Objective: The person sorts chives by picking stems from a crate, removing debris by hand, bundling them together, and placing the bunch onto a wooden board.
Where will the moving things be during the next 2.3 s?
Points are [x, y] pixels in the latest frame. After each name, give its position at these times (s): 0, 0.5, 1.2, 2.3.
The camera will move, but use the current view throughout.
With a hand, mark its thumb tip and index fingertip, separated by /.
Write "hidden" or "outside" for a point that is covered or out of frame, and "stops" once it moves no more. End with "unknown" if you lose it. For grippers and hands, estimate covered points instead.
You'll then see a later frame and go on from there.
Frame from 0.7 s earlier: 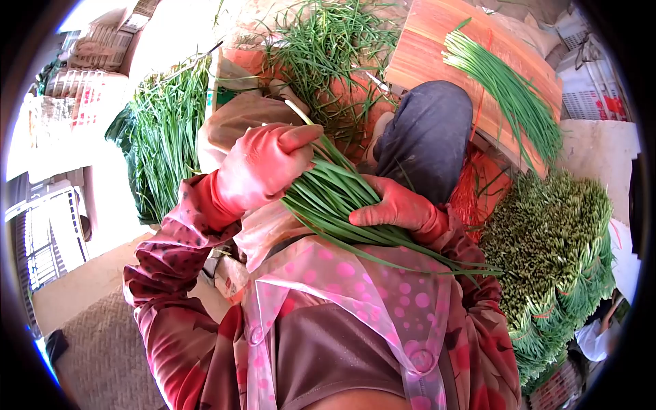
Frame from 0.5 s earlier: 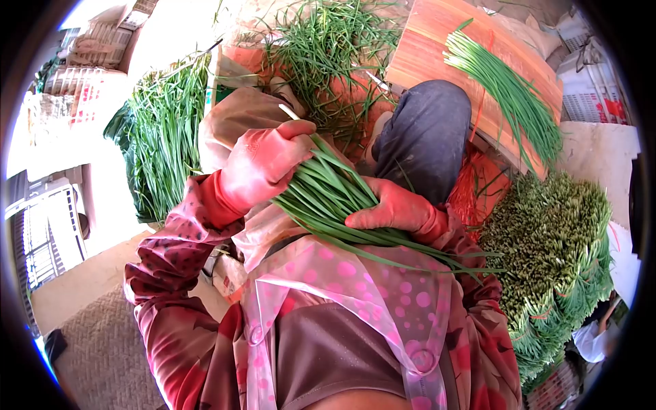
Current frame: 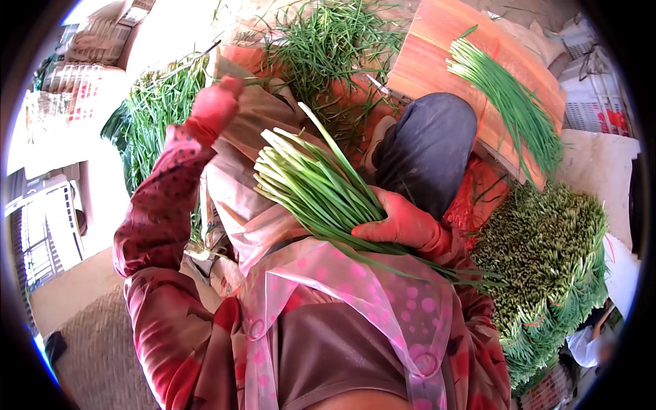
bunch of green chives: [326, 195] [361, 163] [346, 170] [201, 140]
left hand: [234, 91]/[237, 89] [313, 150]/[347, 142] [325, 102]/[351, 87] [138, 129]/[141, 121]
right hand: [356, 234]/[337, 195] [382, 205]/[370, 165] [355, 202]/[341, 185] [278, 86]/[279, 40]

